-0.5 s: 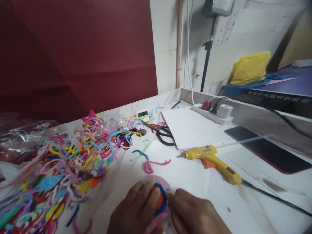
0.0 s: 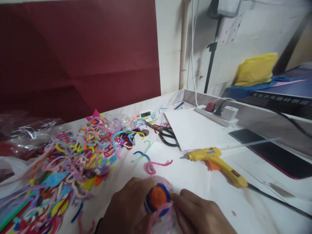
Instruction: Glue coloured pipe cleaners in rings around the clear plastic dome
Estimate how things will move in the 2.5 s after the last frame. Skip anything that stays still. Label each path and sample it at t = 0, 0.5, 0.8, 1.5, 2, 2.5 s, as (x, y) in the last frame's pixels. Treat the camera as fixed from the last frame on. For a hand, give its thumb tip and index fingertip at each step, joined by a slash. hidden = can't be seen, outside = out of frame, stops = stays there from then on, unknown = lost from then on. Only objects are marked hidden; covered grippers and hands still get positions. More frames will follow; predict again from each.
long light pink pipe cleaner: hidden hidden (168, 223) (178, 213) (176, 211) (177, 211)
left hand: (162, 210)/(160, 184) (161, 206)/(156, 182) (160, 208)/(151, 188) (156, 206)/(154, 190) (155, 204)/(155, 191) (156, 205)/(155, 188)

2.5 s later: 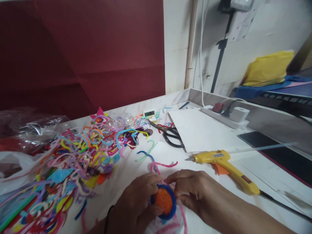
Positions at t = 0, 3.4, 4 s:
yellow hot glue gun: (220, 161) (199, 171) (197, 173)
long light pink pipe cleaner: (183, 216) (186, 198) (186, 198)
right hand: (176, 198)/(166, 203) (207, 184)/(195, 160) (210, 188)/(198, 159)

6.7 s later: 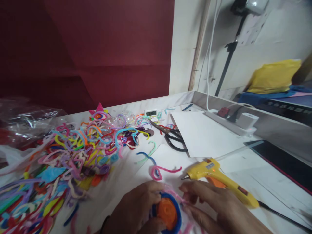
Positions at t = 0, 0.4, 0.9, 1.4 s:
long light pink pipe cleaner: (188, 215) (197, 223) (191, 218) (181, 212)
right hand: (190, 202)/(181, 197) (187, 195)/(176, 202) (189, 193)/(177, 202) (185, 201)/(177, 208)

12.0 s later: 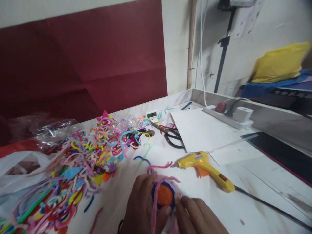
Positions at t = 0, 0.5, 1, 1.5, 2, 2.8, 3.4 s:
clear plastic dome with orange and blue rings: (164, 198) (164, 198) (165, 199) (165, 200) (164, 202) (166, 200) (169, 202)
long light pink pipe cleaner: (156, 201) (154, 203) (152, 207) (156, 208) (150, 209) (157, 205) (159, 205)
left hand: (167, 207)/(157, 177) (170, 206)/(164, 182) (168, 207)/(162, 179) (166, 208)/(161, 178) (165, 208)/(167, 184) unknown

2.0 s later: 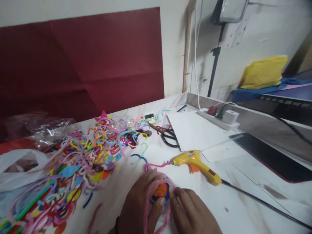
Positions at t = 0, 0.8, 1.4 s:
long light pink pipe cleaner: (147, 200) (154, 196) (156, 197)
right hand: (178, 209)/(167, 195) (184, 204)/(173, 189) (200, 167)/(203, 170)

